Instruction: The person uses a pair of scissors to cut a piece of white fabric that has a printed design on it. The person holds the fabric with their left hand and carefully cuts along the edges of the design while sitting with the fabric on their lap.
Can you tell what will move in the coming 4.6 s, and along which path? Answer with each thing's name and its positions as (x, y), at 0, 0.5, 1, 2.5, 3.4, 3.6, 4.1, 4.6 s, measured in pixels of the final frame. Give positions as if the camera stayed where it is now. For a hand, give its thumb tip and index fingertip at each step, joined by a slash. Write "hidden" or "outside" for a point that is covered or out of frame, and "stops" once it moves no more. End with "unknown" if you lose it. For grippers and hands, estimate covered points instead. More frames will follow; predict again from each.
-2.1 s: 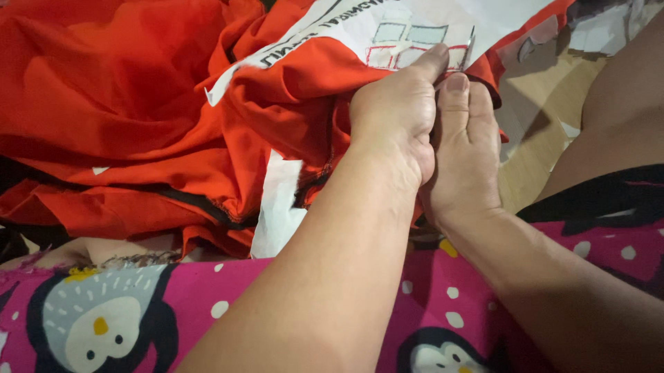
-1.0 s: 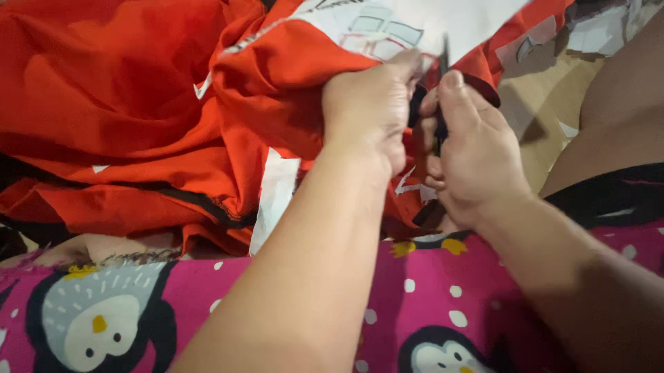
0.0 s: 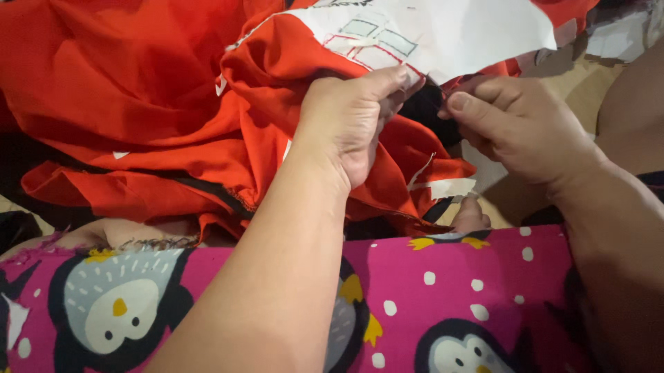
black thread snips: (446, 91) (447, 93) (441, 86) (428, 83) (424, 85) (424, 87) (473, 88) (526, 41)
white backing scrap: (486, 33) (481, 27) (476, 40) (472, 45) (482, 40) (482, 34) (421, 57) (448, 34)
left hand: (413, 73)/(408, 61) (390, 68)/(392, 63) (398, 74)/(400, 67) (412, 77)/(406, 69) (416, 80)/(410, 70) (413, 86)/(407, 73) (333, 107)/(341, 91) (380, 56)/(390, 80)
right hand: (450, 98)/(443, 124) (446, 101)/(452, 79) (447, 97)/(450, 108) (437, 94)/(451, 121) (434, 96)/(445, 107) (433, 95)/(447, 105) (437, 98)/(451, 116) (542, 44)/(514, 61)

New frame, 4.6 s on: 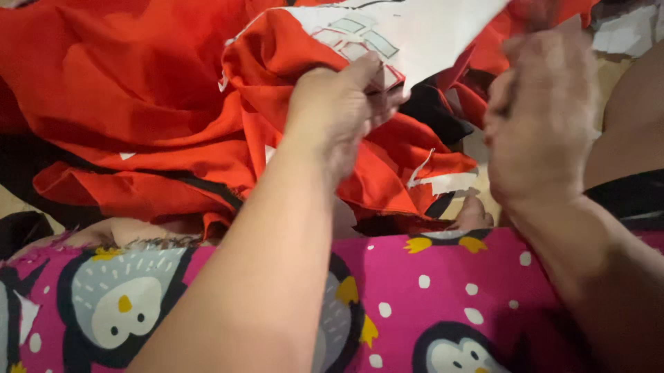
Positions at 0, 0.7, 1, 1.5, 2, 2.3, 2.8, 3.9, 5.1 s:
black thread snips: (524, 36) (413, 100) (422, 100) (433, 95) (448, 76) (451, 76) (449, 75) (422, 94) (397, 88)
white backing scrap: (446, 31) (468, 42) (486, 39) (482, 41) (506, 29) (507, 26) (497, 31) (474, 36) (448, 50)
left hand: (378, 54)/(388, 77) (371, 50)/(385, 70) (388, 59)/(407, 80) (407, 67)/(421, 88) (423, 72)/(434, 90) (421, 77)/(432, 92) (428, 76)/(438, 89) (369, 68)/(360, 50) (373, 90)/(366, 64)
right hand: (539, 39)/(512, 56) (403, 116)/(407, 112) (416, 119)/(420, 115) (425, 113)/(425, 114) (435, 94)/(441, 96) (439, 91)/(443, 93) (438, 93)/(443, 90) (433, 116)/(441, 122) (429, 116)/(446, 136)

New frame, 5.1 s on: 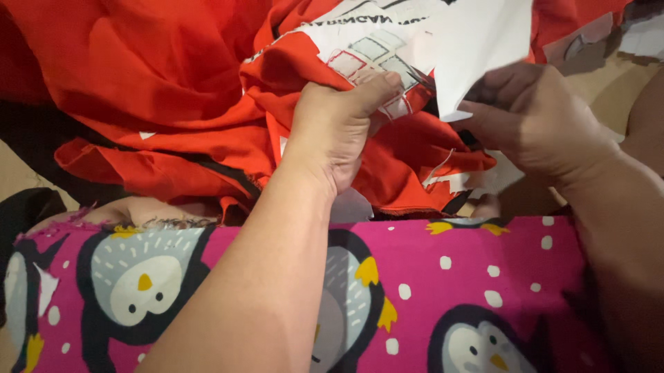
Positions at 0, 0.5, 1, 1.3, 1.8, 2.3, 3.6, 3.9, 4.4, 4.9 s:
black thread snips: (423, 81) (443, 80) (466, 79) (437, 110) hidden hidden (400, 85) (401, 84) (394, 84) (385, 79)
red garment with white embroidery backing: (254, 91) (260, 87) (261, 89) (263, 90) (249, 76) (250, 77) (223, 80) (221, 77) (213, 70) (214, 75)
white backing scrap: (482, 44) (511, 69) (505, 11) (442, 49) (370, 105) (427, 115) (377, 158) stops
left hand: (402, 81)/(395, 54) (408, 90)/(395, 50) (404, 83)/(400, 62) (378, 84)/(373, 71) (320, 87)/(305, 90) (371, 83)/(342, 61) (304, 88)/(314, 83) (316, 105)/(325, 87) (321, 113)/(330, 86) (332, 103)/(321, 98)
right hand: (454, 112)/(470, 132) (472, 109)/(451, 80) (467, 84)/(444, 87) (450, 108)/(445, 129) (510, 41)/(493, 67) (389, 145)/(385, 134) (393, 72)/(397, 107) (395, 76)/(421, 105) (384, 83)/(414, 108) (384, 83)/(408, 104)

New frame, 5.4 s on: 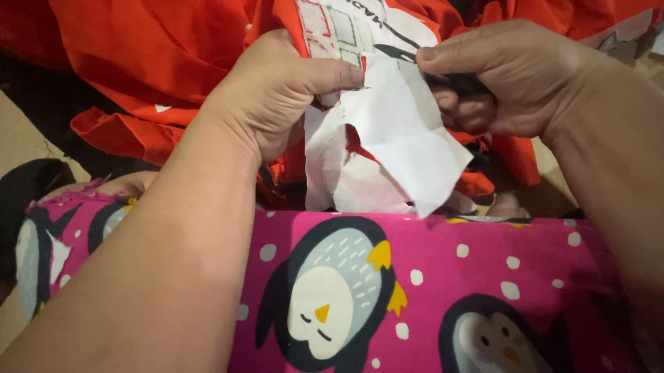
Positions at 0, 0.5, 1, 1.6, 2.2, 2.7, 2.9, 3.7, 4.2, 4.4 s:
black thread snips: (427, 66) (433, 74) (435, 76) (437, 73) (440, 73) (431, 70) (420, 70) (423, 64) (432, 52) (431, 54)
red garment with white embroidery backing: (241, 47) (250, 49) (248, 49) (248, 53) (251, 48) (250, 50) (247, 53) (268, 69) stops
white backing scrap: (405, 140) (409, 139) (414, 140) (408, 145) (407, 145) (403, 145) (402, 145) (421, 150) (444, 157) (444, 160)
left hand: (365, 85)/(361, 71) (385, 84)/(373, 59) (395, 86)/(394, 58) (393, 89)/(392, 59) (392, 89)/(394, 57) (391, 91)/(395, 60) (390, 92)/(393, 62) (356, 28)/(379, 26) (401, 29)/(387, 46) (406, 40)/(403, 36)
right hand: (416, 62)/(433, 87) (421, 69)/(432, 91) (427, 71)/(433, 90) (424, 68)/(433, 91) (429, 70)/(444, 89) (422, 65)/(440, 82) (412, 66)/(430, 84) (435, 85)/(430, 78) (439, 74)/(441, 71) (438, 76)/(442, 71)

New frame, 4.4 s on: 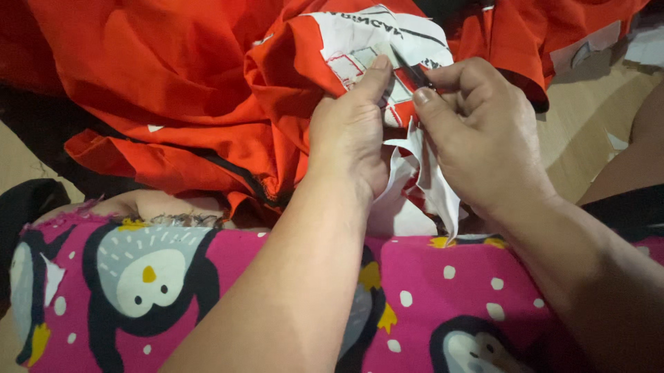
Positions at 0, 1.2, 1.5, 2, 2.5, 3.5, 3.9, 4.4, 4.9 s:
black thread snips: (414, 73) (422, 87) (425, 95) (420, 99) (418, 105) (404, 90) (396, 87) (381, 95) (387, 98)
white backing scrap: (430, 176) (423, 179) (393, 201) stops
left hand: (389, 60)/(388, 55) (379, 78)/(373, 63) (342, 80)/(339, 60) (336, 75)/(344, 68) (345, 83)/(347, 74) (345, 109)/(347, 80) (345, 101)/(343, 73) (339, 108)/(325, 81) (359, 97)/(359, 82)
right hand: (422, 94)/(425, 88) (426, 92)/(428, 104) (435, 86)/(438, 108) (423, 93)/(430, 112) (425, 96)/(431, 115) (411, 84)/(411, 93) (407, 85)/(408, 95) (397, 99)/(394, 103) (383, 104)/(377, 98)

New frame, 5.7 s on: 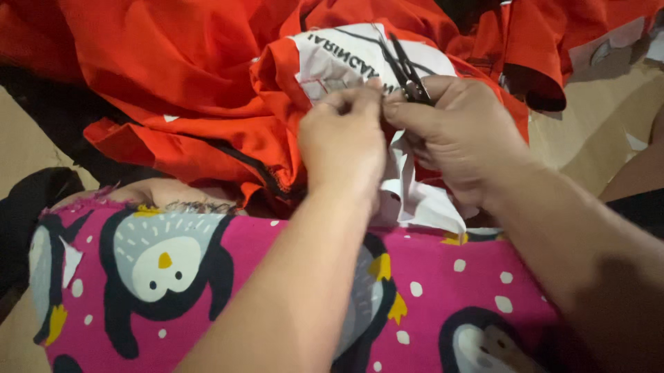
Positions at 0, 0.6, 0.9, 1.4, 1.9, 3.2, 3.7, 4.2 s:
black thread snips: (409, 79) (416, 107) (412, 103) (409, 107) (425, 107) (425, 85) (388, 80) (385, 75)
left hand: (378, 81)/(387, 102) (362, 83)/(367, 91) (361, 81)/(364, 85) (365, 89)/(365, 89) (370, 85)/(362, 87) (344, 60)/(344, 63) (366, 93)/(350, 67) (366, 95)/(353, 68)
right hand: (386, 106)/(396, 117) (414, 83)/(404, 130) (408, 78)/(403, 117) (401, 86)/(400, 106) (424, 82)/(416, 132) (419, 62)/(418, 99) (405, 81)/(422, 107) (401, 79)/(410, 97)

